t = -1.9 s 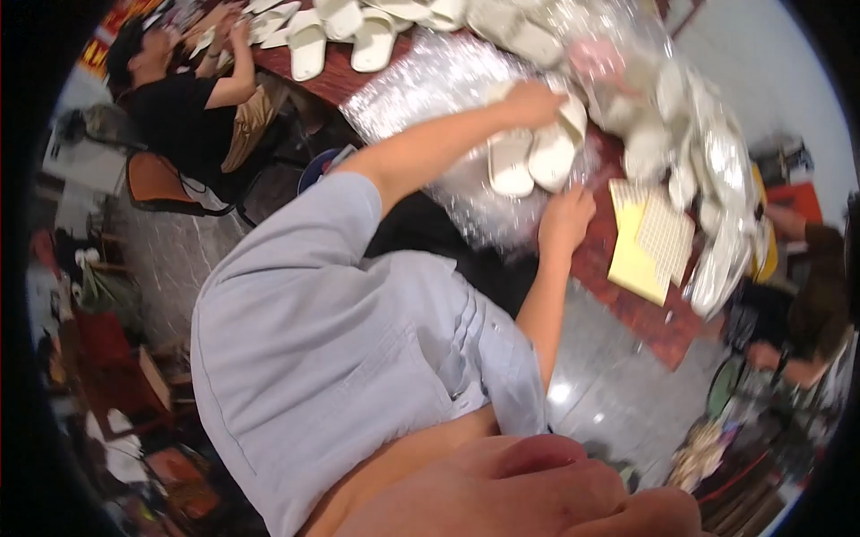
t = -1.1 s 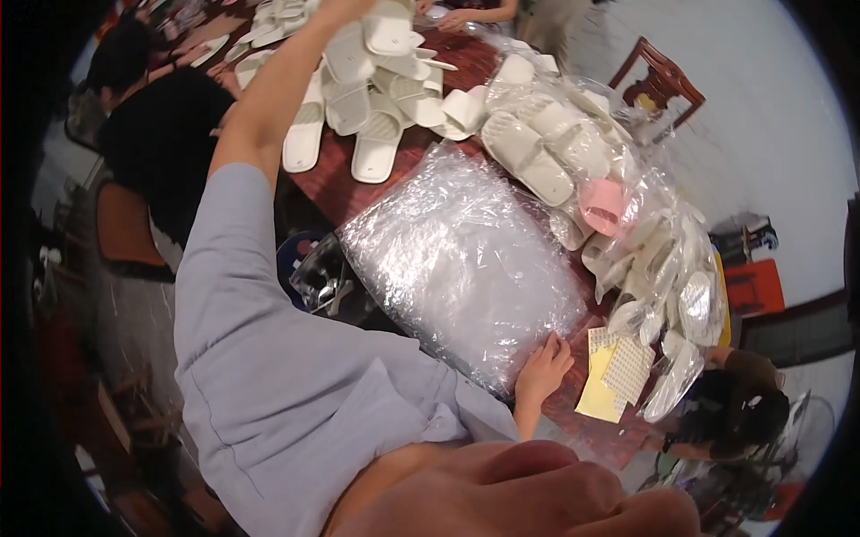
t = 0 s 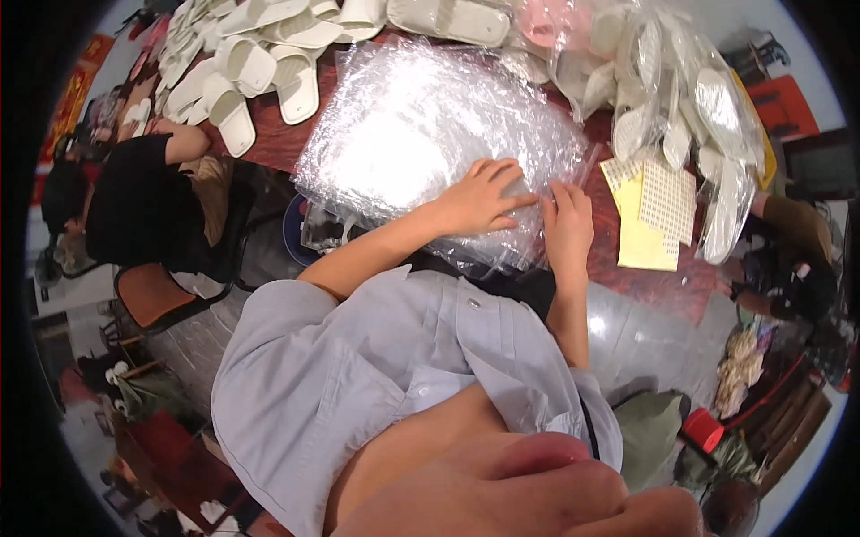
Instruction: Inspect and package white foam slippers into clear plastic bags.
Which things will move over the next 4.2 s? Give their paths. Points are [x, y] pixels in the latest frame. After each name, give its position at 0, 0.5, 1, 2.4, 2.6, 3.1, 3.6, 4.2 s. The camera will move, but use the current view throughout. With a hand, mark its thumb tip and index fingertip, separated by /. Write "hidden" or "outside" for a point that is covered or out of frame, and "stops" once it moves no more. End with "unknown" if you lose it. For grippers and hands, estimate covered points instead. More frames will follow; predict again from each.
pair of white foam slippers: hidden [644, 54] [660, 51] [495, 193] [495, 197] [487, 200] [479, 155] hidden
clear plastic bag: hidden [644, 51] [660, 45] [482, 173] [482, 173] [467, 163] [451, 132] [395, 60]
left hand: [513, 225]/[537, 198] [514, 222]/[540, 196] [522, 226]/[543, 200] [526, 254]/[551, 226] [517, 270]/[543, 245] [511, 270]/[540, 253] [531, 261]/[550, 242] [462, 99]/[456, 47]
right hand: [549, 203]/[555, 182] [608, 126]/[621, 97] [669, 76]/[685, 56] [562, 32]/[554, 21] [600, 263]/[589, 236] [516, 215]/[496, 154] [467, 157]/[451, 124] [453, 138]/[432, 138]

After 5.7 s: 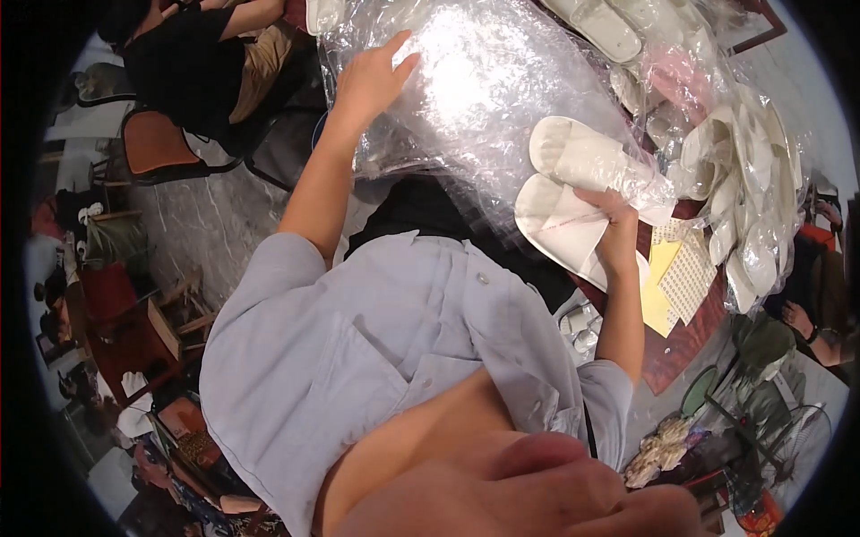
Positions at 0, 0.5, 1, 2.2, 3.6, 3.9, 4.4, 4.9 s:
pair of white foam slippers: [589, 199] [601, 207] [728, 276] [687, 262] stops
stack of clear plastic bags: [477, 101] [471, 100] [487, 109] [454, 88] [446, 78] [458, 85] [499, 92] [512, 107]
left hand: [414, 61]/[409, 33] [427, 58]/[459, 19] [439, 69]/[446, 38] [453, 70]/[462, 33] [456, 48]/[472, 14] [456, 45]/[487, 16] [530, 72]/[506, 42] [527, 70]/[521, 44]
right hand: [586, 216]/[581, 195] [611, 220]/[611, 198] [748, 285]/[762, 277] [498, 113]/[464, 87] [518, 85]/[523, 56] [577, 108]/[564, 69] [592, 131]/[597, 88] [568, 174]/[562, 141]

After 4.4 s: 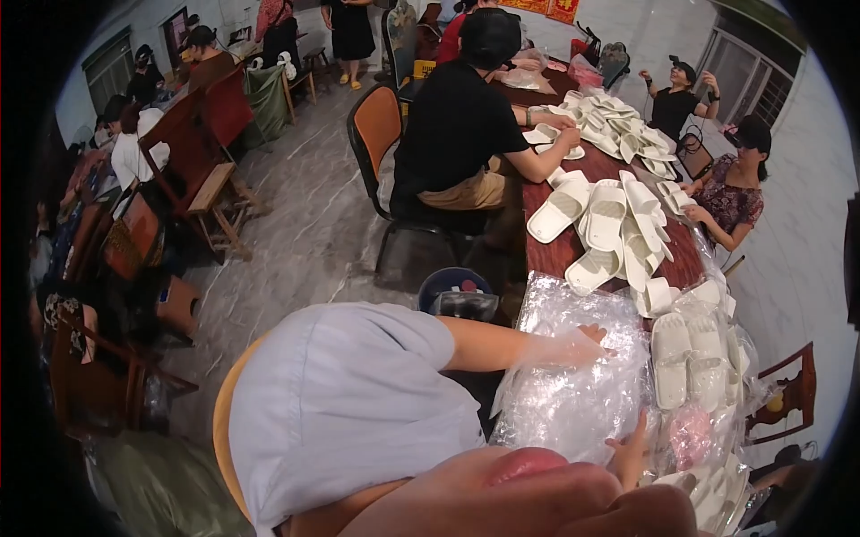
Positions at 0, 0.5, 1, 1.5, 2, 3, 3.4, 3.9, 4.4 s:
stack of clear plastic bags: [575, 376] [576, 392] [574, 407] [584, 391] [584, 386] [566, 396] [563, 396] stops
left hand: [605, 378]/[609, 348] [601, 375]/[614, 355] [598, 363]/[621, 359] [610, 355]/[606, 343] [597, 360]/[617, 356] [611, 311]/[627, 304] [585, 304]/[595, 298] [633, 314]/[639, 310] [616, 367]/[630, 356]
right hand: [605, 443]/[633, 418] [581, 455]/[595, 434] [579, 448]/[611, 425] [564, 423]/[584, 404] [532, 418]/[568, 391] [602, 464]/[609, 457] [561, 446]/[586, 425] [564, 456]/[597, 427] [591, 453]/[607, 443]

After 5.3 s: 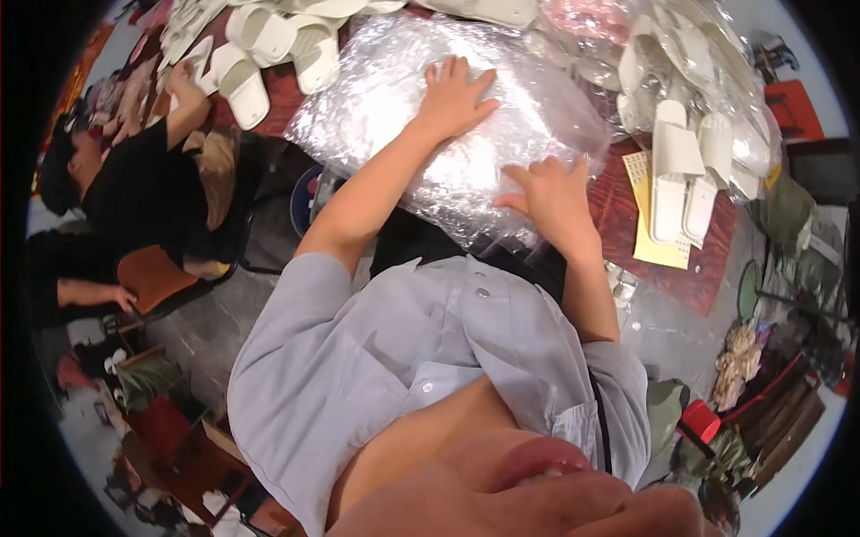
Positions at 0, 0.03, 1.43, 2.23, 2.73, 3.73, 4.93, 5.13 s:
pair of white foam slippers: [681, 175] [681, 175] [681, 175] [680, 170] [708, 167] [476, 110] [485, 121] [482, 115]
left hand: [499, 103]/[498, 73] [498, 104]/[496, 73] [403, 14]/[412, 13] [499, 179]/[514, 146] [510, 177]/[521, 144] [489, 212]/[502, 169] [511, 99]/[513, 68] [506, 94]/[507, 63]
right hand: [499, 202]/[510, 169] [506, 210]/[517, 183] [492, 154]/[524, 110] [679, 183]/[686, 173] [723, 185]/[726, 169] [516, 108]/[498, 90] [532, 111]/[535, 104] [529, 107]/[534, 104]

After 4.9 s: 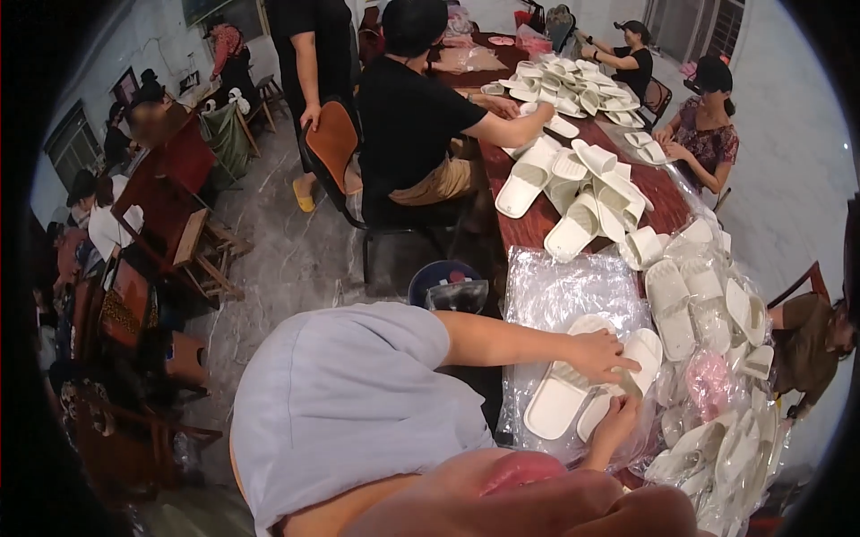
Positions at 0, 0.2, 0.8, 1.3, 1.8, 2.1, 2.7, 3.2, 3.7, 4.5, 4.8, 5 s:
pair of white foam slippers: [591, 379] [595, 374] [594, 374] [596, 370] [592, 374] [590, 374] [595, 370] [606, 370] [605, 373] [635, 305] [596, 208] [627, 201]
left hand: [615, 384]/[637, 368] [616, 377]/[638, 362] [614, 377]/[637, 363] [617, 376]/[641, 359] [618, 378]/[642, 364] [620, 376]/[643, 362] [618, 377]/[641, 363] [613, 380]/[644, 353] [621, 371]/[642, 358] [641, 288]/[668, 274] [639, 160]/[660, 148] [629, 321]/[661, 312]
right hand: [616, 403]/[621, 400] [616, 399]/[621, 400] [615, 400]/[619, 403] [621, 401]/[619, 404] [556, 422]/[559, 418] [549, 421]/[557, 415] [554, 421]/[565, 416] [598, 452]/[610, 445] [596, 451]/[611, 444] [594, 453]/[608, 445] stops

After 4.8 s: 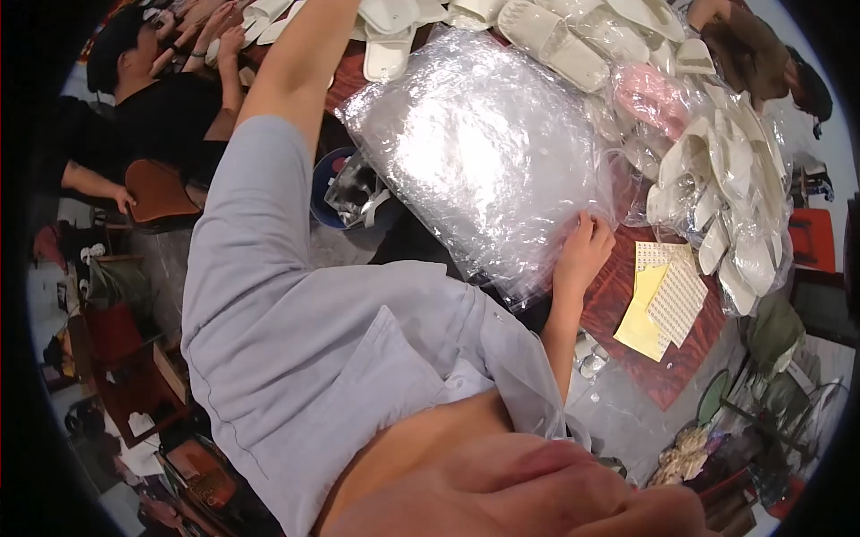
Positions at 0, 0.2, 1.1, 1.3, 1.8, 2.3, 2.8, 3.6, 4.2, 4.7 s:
pair of white foam slippers: [396, 11] outside outside outside hidden hidden hidden hidden hidden hidden
pair of white foam slippers: [732, 154] [732, 154] [732, 154] [735, 152] [570, 118] [432, 155] [470, 152] [485, 166] [508, 151] [493, 145]
clear plastic bag: [732, 154] [732, 154] [732, 154] [737, 156] [554, 122] [442, 163] [486, 161] [510, 177] [519, 169] [505, 155]
left hand: outside [521, 87]/[551, 59] [554, 247]/[579, 221] [551, 245]/[576, 219] [563, 249]/[585, 222] [557, 258]/[572, 234] [530, 333]/[569, 328] [493, 96]/[488, 83] [511, 71]/[504, 65] [496, 65]/[496, 61]
right hand: [581, 235]/[590, 216] [582, 238]/[592, 219] [731, 210]/[760, 206] [722, 185]/[742, 185] [647, 183]/[683, 196] [534, 225]/[538, 200] [554, 192]/[575, 153] [591, 198]/[609, 179] [606, 227]/[617, 224] [508, 203]/[489, 174]

